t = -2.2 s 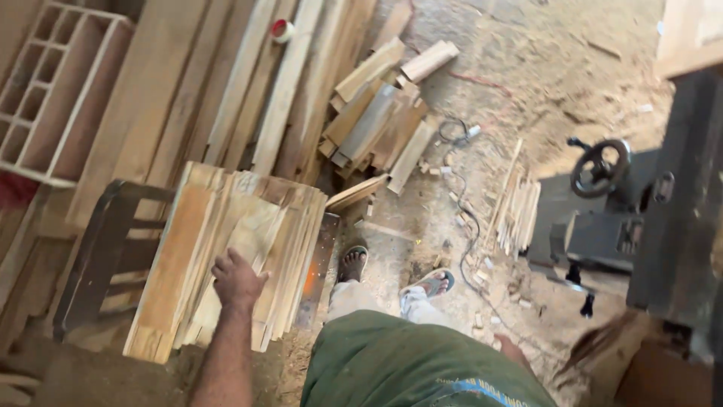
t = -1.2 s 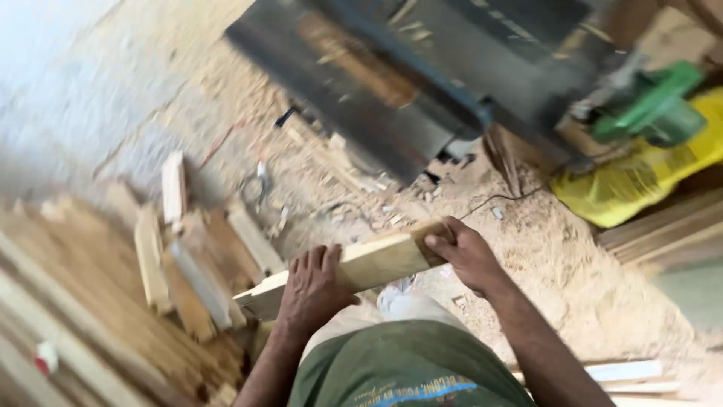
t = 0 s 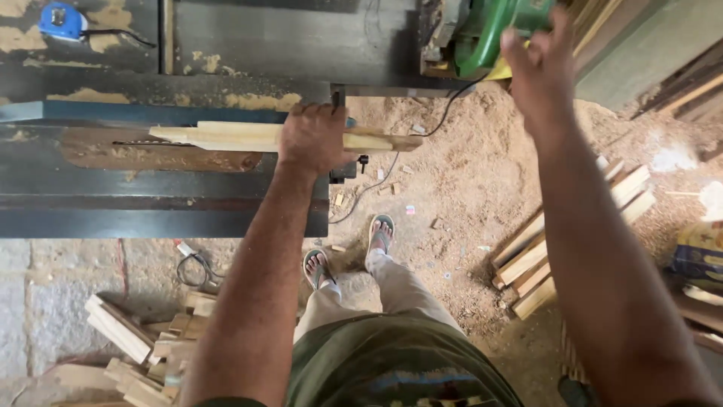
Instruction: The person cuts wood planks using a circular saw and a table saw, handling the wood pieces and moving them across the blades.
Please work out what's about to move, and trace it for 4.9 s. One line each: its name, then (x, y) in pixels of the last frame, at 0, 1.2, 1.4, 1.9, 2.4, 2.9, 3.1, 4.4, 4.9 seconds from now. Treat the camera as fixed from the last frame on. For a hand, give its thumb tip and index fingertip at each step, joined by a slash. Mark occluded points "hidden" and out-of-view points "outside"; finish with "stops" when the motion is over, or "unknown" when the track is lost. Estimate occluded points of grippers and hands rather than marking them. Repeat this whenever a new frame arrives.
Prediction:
pale wooden plank with tenon ends: (285, 138) (280, 136) (282, 137) (281, 135) (279, 137) (306, 130) (299, 145) (301, 143) (317, 134)
green handheld circular saw: (486, 32) (442, 177) (443, 174) (438, 162) (432, 140) (504, 197) (540, 241) (543, 260) (555, 255)
left hand: (356, 158)/(337, 122) (356, 159)/(333, 116) (355, 161)/(333, 115) (356, 160)/(331, 111) (353, 159)/(331, 116) (366, 158)/(355, 98) (350, 163)/(342, 128) (290, 123)/(250, 156) (301, 111)/(272, 147)
right hand: (509, 40)/(553, 14) (467, 134)/(479, 115) (466, 127)/(478, 111) (460, 118)/(474, 100) (450, 89)/(466, 72) (550, 152)/(564, 133) (595, 216)/(610, 193) (593, 243)/(614, 223) (611, 237)/(606, 236)

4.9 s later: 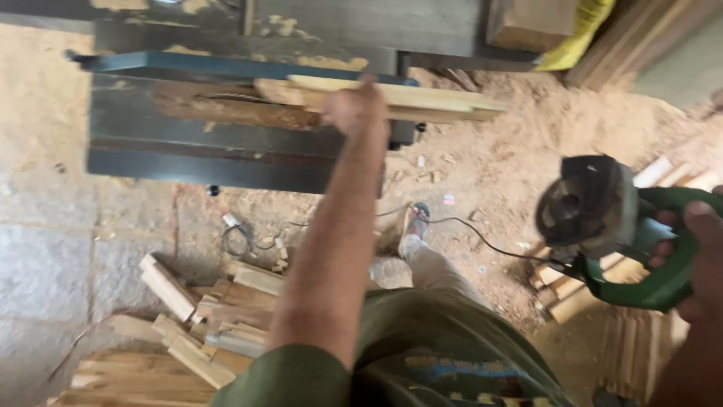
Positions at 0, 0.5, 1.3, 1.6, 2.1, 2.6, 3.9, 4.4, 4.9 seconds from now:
pale wooden plank with tenon ends: (378, 99) (330, 97) (330, 94) (328, 95) (330, 97) (327, 96) (326, 99) (391, 84) (394, 196)
green handheld circular saw: (621, 232) (550, 164) (482, 109) (478, 112) (473, 102) (475, 88) outside outside outside
left hand: (366, 75)/(332, 112) (393, 124)/(377, 59) (390, 115)/(377, 77) (392, 116)/(376, 79) (394, 114)/(378, 78) (389, 112)/(375, 80) (377, 100)/(370, 86) (440, 98)/(405, 58) (344, 173)/(358, 183)
right hand: (691, 211)/(682, 213) (600, 124)/(619, 105) (511, 56)/(527, 42) (511, 52)/(523, 40) (511, 45)/(525, 30) (506, 25)/(514, 21) outside (511, 122)/(518, 102) (390, 173)/(410, 169)

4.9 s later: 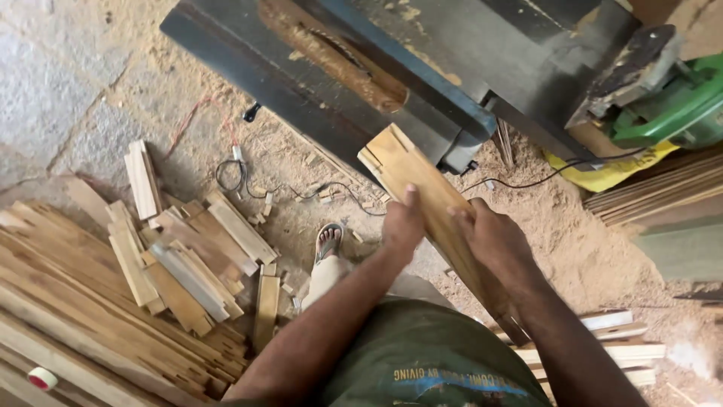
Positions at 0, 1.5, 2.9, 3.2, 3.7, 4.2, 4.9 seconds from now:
orange-brown wooden plank with tenon ends: hidden hidden outside outside outside (283, 364) (450, 106)
left hand: (414, 181)/(414, 196) (415, 226)/(423, 202) outside outside outside (297, 346)/(275, 315) (447, 119)/(463, 113)
right hand: (457, 205)/(471, 212) (443, 211)/(455, 204) (295, 306)/(307, 297) (342, 281)/(348, 268) (352, 334)/(349, 319) (375, 301)/(378, 269) (480, 146)/(479, 129)

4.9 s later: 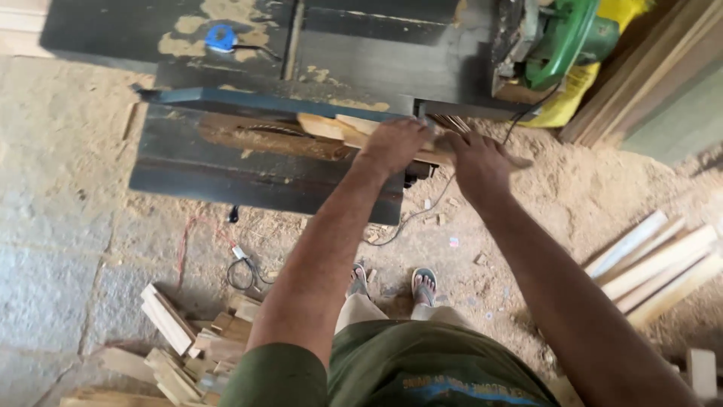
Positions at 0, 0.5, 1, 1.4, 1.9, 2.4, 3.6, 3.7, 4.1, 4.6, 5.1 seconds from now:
orange-brown wooden plank with tenon ends: (412, 142) (440, 123) (432, 112) (423, 121) (408, 122) (405, 120) (395, 119) (396, 119) (396, 118) (462, 100) (427, 163)
green handheld circular saw: (551, 43) (551, 43) (555, 75) (605, 109) (555, 175) (557, 167) (556, 147) (555, 147) (583, 144) (623, 269) (642, 309)
left hand: (417, 143)/(429, 132) (451, 165)/(446, 131) (452, 169)/(438, 128) (453, 165)/(439, 131) (459, 165)/(438, 126) (457, 164)/(437, 126) (456, 160)/(439, 122) (456, 161)/(440, 121) (454, 159)/(440, 120) (492, 113)/(472, 89) (385, 146)/(372, 160)
right hand: (455, 156)/(448, 141) (469, 143)/(484, 114) (586, 36)/(595, 45) (663, 64)/(666, 63) (596, 135)/(602, 127) (594, 122)/(601, 115) (589, 103)/(599, 94) (588, 101)/(597, 92) (624, 90)/(629, 81) (677, 240)/(688, 229) (689, 298)/(671, 307)

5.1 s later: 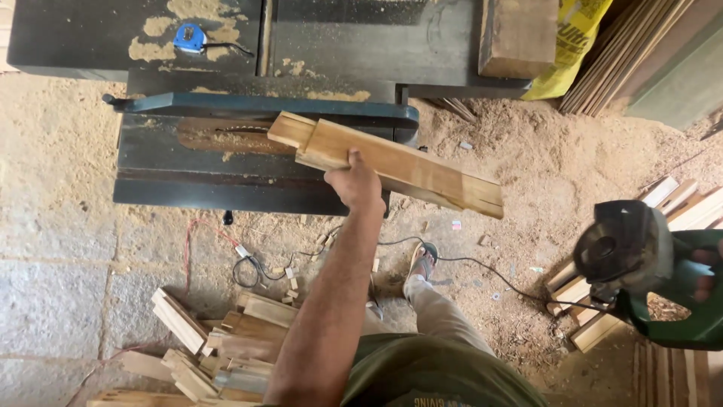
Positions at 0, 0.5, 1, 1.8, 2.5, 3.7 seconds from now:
orange-brown wooden plank with tenon ends: (386, 165) (382, 119) (355, 118) stops
green handheld circular saw: (650, 271) (646, 258) (526, 153) (504, 135) (503, 124) (556, 60)
left hand: (353, 146)/(345, 162) (368, 96)/(318, 113) (405, 141)/(394, 99) (406, 143)/(393, 101) (408, 139)/(393, 101) (402, 143)/(388, 107)
right hand: (699, 255)/(682, 265) (715, 231)/outside (565, 109)/(577, 93) (529, 83)/(539, 73) (528, 62)/(530, 75) (608, 6)/(610, 4)

